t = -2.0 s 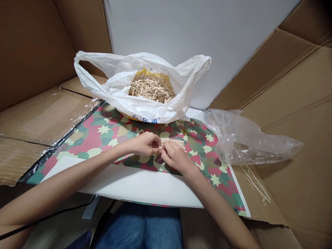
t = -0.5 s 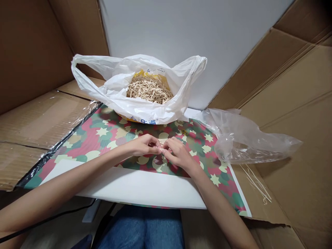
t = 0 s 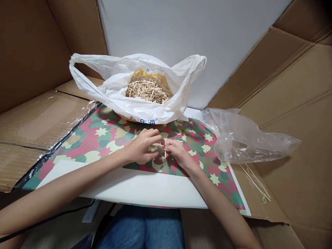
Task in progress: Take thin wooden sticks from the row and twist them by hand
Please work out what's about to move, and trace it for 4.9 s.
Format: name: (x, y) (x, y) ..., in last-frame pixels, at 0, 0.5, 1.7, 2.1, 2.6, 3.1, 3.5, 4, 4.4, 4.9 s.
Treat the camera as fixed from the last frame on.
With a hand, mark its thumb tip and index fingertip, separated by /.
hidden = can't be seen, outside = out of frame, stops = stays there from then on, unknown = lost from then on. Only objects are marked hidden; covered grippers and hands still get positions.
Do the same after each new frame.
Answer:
thin wooden stick: (164, 149) (164, 143) (163, 146) (165, 151) (166, 146) (164, 145) (166, 146) (165, 157) stops
left hand: (161, 150)/(162, 147) (163, 147)/(160, 148) (162, 146)/(161, 146) (163, 145)/(161, 145) (163, 144)/(162, 147) (165, 145)/(163, 147) (166, 147)/(164, 148) (165, 154)/(160, 160) (166, 153)/(156, 163) (164, 153)/(153, 162)
right hand: (166, 148)/(168, 153) (174, 137)/(173, 137) (163, 148)/(161, 151) (166, 148)/(169, 155) (168, 149)/(171, 155) (168, 143)/(166, 152) (168, 147)/(168, 159) (165, 157)/(170, 166) (168, 156)/(176, 166) (170, 156)/(177, 166)

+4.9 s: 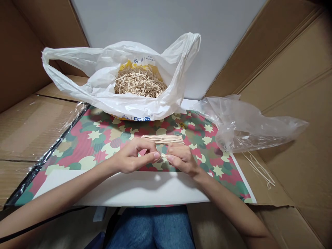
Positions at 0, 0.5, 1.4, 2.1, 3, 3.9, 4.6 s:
thin wooden stick: (163, 156) (165, 148) hidden hidden (162, 153) (159, 141) (160, 140)
left hand: (161, 153)/(151, 164) (156, 148)/(155, 152) (145, 122)/(144, 127) (149, 140)/(149, 141) (158, 144)/(157, 144) (153, 138)/(153, 134) (153, 139)/(152, 133)
right hand: (169, 155)/(178, 165) (186, 134)/(171, 135) (171, 134)/(169, 130) (164, 141)/(164, 143) (160, 145)/(160, 148) (166, 140)/(168, 143) (170, 139)/(167, 141)

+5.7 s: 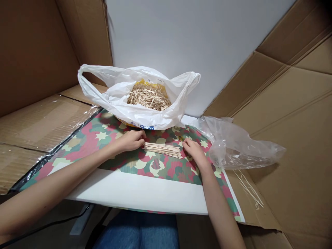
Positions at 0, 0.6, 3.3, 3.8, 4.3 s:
left hand: (142, 140)/(144, 140) (141, 139)/(143, 140) (137, 237)/(132, 216) outside/(148, 240) unknown

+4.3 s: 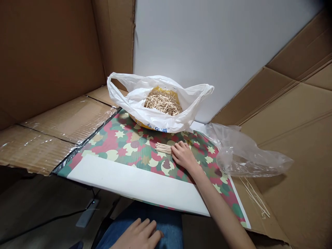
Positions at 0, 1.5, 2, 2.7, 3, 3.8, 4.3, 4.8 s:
right hand: (173, 151)/(173, 152) (174, 176)/(174, 180) (169, 176)/(170, 178) (169, 185)/(170, 189) (176, 173)/(175, 178) (176, 171)/(176, 176) (176, 175)/(176, 174) (176, 172)/(175, 178)

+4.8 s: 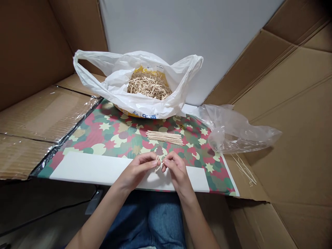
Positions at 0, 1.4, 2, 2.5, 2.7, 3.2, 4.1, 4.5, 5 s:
thin wooden stick: (160, 164) (163, 162) (162, 158) (160, 163) (160, 162) (163, 156) (163, 159) (163, 161) (161, 168)
left hand: (158, 163)/(158, 165) (164, 159)/(163, 162) (164, 161)/(158, 164) (163, 161)/(158, 165) (163, 161)/(159, 165) (163, 155)/(163, 157) (164, 158)/(163, 162) (158, 161)/(162, 158) (157, 168)/(160, 171)
right hand: (165, 159)/(165, 164) (166, 160)/(166, 164) (167, 160)/(163, 165) (163, 160)/(165, 162) (162, 160)/(166, 164) (163, 154)/(167, 157) (165, 159)/(167, 165) (166, 163)/(169, 168) (162, 168)/(164, 173)

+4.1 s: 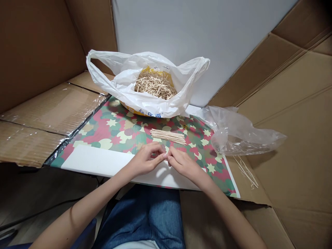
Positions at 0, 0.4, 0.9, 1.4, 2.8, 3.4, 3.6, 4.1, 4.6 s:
thin wooden stick: (167, 156) (167, 158) (165, 164) (164, 156) (170, 166) (168, 169) (169, 170) (168, 178) (169, 167)
left hand: (168, 155)/(166, 159) (162, 157)/(166, 154) (161, 163)/(163, 167) (164, 151)/(162, 156) (165, 160)/(164, 165) (167, 164)/(164, 169) (167, 163)/(165, 168) (175, 174)/(161, 185) (169, 158)/(161, 170)
right hand: (169, 156)/(171, 162) (170, 159)/(172, 164) (165, 164)/(168, 168) (162, 158)/(163, 156) (173, 162)/(175, 170) (171, 168)/(171, 179) (172, 172)/(174, 177) (173, 182)/(176, 187) (172, 164)/(173, 173)

